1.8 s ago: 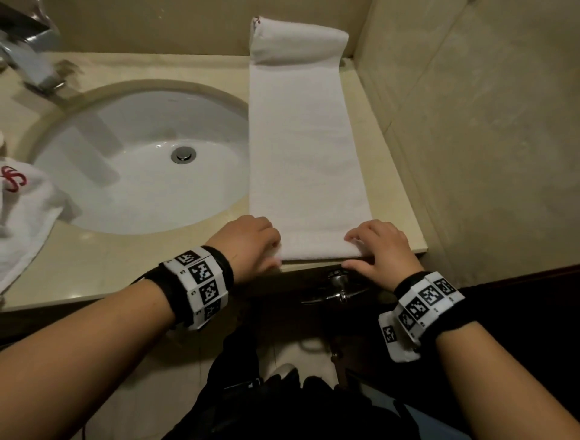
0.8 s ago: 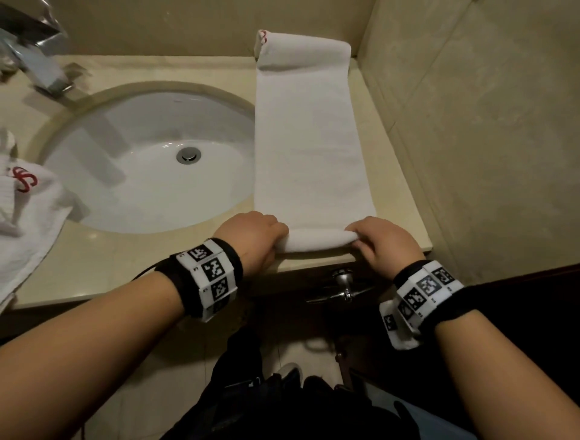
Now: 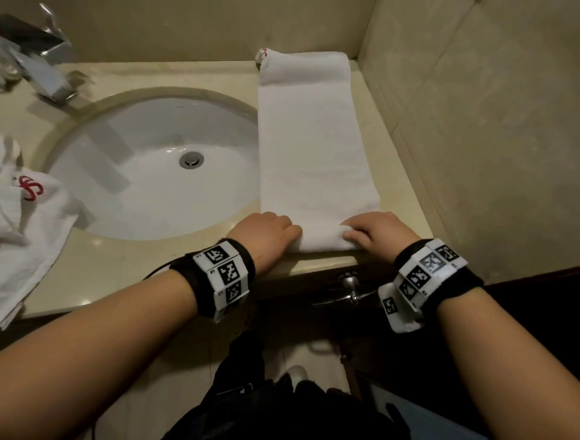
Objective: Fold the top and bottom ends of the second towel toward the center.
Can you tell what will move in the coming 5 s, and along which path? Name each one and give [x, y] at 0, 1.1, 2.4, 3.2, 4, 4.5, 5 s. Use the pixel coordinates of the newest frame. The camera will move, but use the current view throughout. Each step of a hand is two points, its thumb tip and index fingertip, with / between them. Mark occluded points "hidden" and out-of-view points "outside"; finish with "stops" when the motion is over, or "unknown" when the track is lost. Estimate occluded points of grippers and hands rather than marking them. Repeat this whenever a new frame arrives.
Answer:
white towel with red logo (second towel): [313, 156] [314, 152] [313, 117] [312, 98] [303, 108] [311, 107] [309, 103]
left hand: [284, 241]/[298, 227] [301, 237]/[290, 222] [302, 191]/[291, 172] [301, 177]/[303, 151] [301, 180]/[301, 163] [304, 163]/[303, 148] [294, 156]/[304, 132]
right hand: [343, 229]/[340, 225] [331, 223]/[327, 206] [313, 183]/[322, 182] [317, 166]/[323, 161] [318, 152]/[327, 155] [315, 157]/[328, 142] [316, 157]/[329, 134]

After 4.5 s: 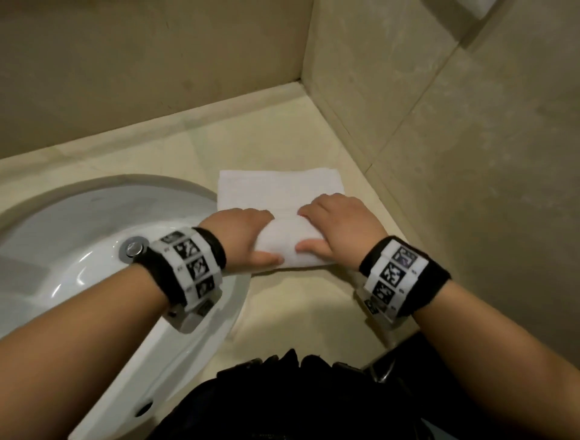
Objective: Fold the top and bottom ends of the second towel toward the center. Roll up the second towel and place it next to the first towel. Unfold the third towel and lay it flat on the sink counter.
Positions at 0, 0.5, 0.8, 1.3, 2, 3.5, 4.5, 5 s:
white towel with red logo (second towel): [285, 225] [286, 220] [293, 238] [289, 222] [277, 232] outside outside outside
white towel with red logo (third towel): outside outside outside outside outside outside outside [304, 349]
left hand: [284, 259]/[274, 227] [269, 249]/[270, 208] [268, 276]/[273, 209] [271, 255]/[273, 191] [238, 271]/[243, 217] outside outside [309, 389]/[302, 351]
right hand: [296, 246]/[302, 213] [297, 245]/[301, 204] [300, 250]/[307, 231] [300, 233]/[302, 209] [311, 253]/[294, 214] outside outside [355, 315]/[359, 292]

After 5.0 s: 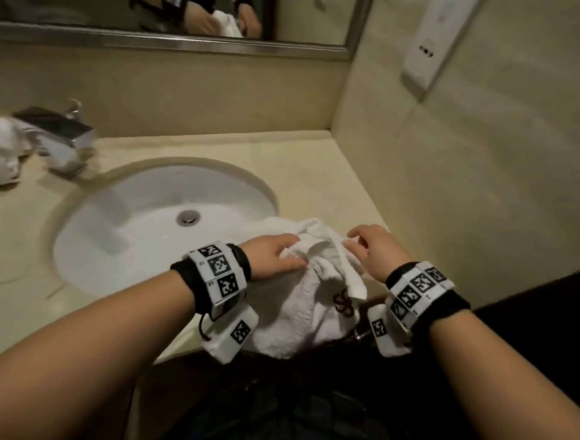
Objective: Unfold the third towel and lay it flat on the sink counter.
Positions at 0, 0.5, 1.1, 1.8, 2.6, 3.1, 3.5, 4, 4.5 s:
white towel with red logo (third towel): [304, 286] [310, 272] [298, 228] [317, 176] [270, 191] [267, 196] [274, 223] [285, 227] [297, 218]
left hand: [307, 261]/[306, 251] [313, 211]/[298, 206] [229, 136]/[228, 141] [122, 60]/[132, 51] [184, 132]/[183, 144] [229, 159]/[232, 161] [272, 293]/[262, 282] [298, 270]/[289, 249] [336, 205]/[329, 189]
right hand: [343, 241]/[348, 237] [343, 177]/[338, 181] [340, 156]/[351, 148] [456, 56]/[445, 56] [322, 127]/[326, 133] [308, 139]/[308, 141] [294, 277]/[284, 260] [325, 190]/[318, 186] [336, 201]/[328, 194]

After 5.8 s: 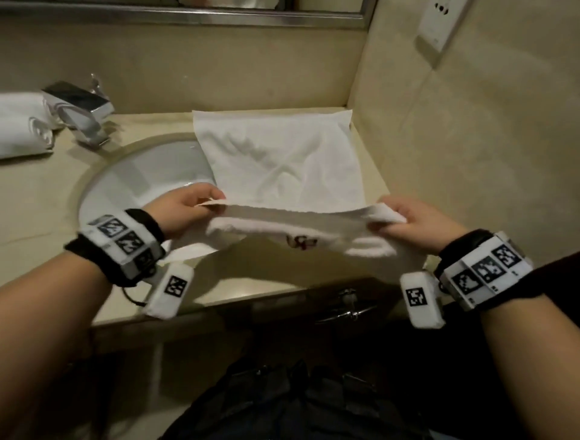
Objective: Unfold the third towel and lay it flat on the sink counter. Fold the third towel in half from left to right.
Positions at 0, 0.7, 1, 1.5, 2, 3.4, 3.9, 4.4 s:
white towel with red logo (third towel): [288, 195] [287, 218] [288, 217] [284, 218] [281, 213] [284, 212] [286, 214] [277, 197]
left hand: [223, 212]/[228, 210] [205, 282]/[202, 284] [213, 258]/[211, 250] [206, 207]/[202, 202] [201, 159]/[199, 160] [212, 274]/[218, 263] [194, 280]/[215, 274] [233, 253]/[238, 247]
right hand: [366, 226]/[368, 223] [356, 221]/[371, 243] [365, 236]/[368, 238] [359, 192]/[359, 193] [350, 155]/[352, 157] [381, 255]/[382, 251] [385, 249]/[385, 248] [204, 275]/[231, 267]

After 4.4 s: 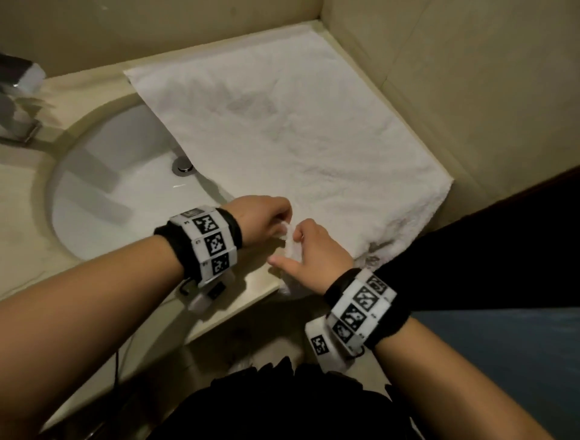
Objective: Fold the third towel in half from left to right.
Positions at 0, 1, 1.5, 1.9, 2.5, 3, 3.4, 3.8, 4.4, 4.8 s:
white towel with red logo (third towel): [313, 150] [307, 139] [304, 147] [334, 149] [336, 127] [304, 111] [307, 78] [323, 113] [314, 117] [313, 117]
left hand: [287, 225]/[287, 217] [314, 203]/[306, 201] [264, 195]/[268, 198] [311, 148]/[314, 148] [333, 110]/[333, 109] [224, 94]/[234, 99] [241, 5]/[248, 10] [254, 61]/[239, 58] [232, 40]/[229, 43] [239, 42]/[233, 41]
right hand: [270, 258]/[292, 241] [365, 234]/[363, 230] [452, 255]/[440, 253] [456, 260]/[446, 263] [411, 152]/[410, 142] [319, 107]/[322, 111] [270, 41]/[282, 54] [349, 77]/[354, 85] [327, 48]/[331, 56] [327, 46]/[335, 52]

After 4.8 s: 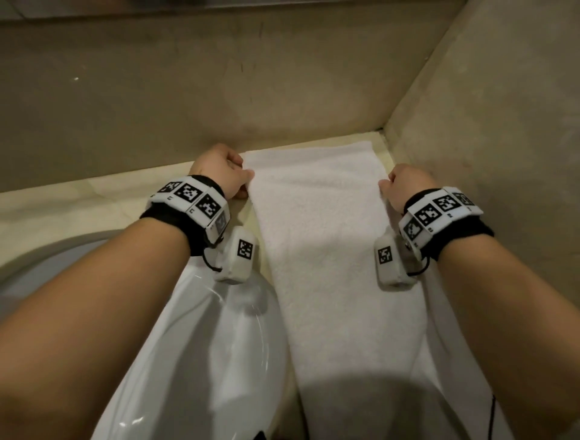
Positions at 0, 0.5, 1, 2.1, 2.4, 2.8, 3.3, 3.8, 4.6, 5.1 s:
white towel with red logo (third towel): [335, 286] [349, 293] [360, 318] [356, 353] [364, 357] [364, 368] [349, 397] outside outside outside
left hand: [252, 166]/[244, 162] [274, 199]/[260, 209] [283, 223]/[275, 238] [299, 328]/[293, 329] [297, 334]/[286, 341] [310, 370]/[301, 371] [299, 409]/[295, 407] outside outside outside
right hand: [383, 179]/[393, 183] [390, 197]/[398, 204] [422, 251]/[429, 253] [423, 337]/[414, 317] [447, 319]/[449, 337] [443, 384]/[432, 357] [438, 423]/[419, 393] outside outside outside

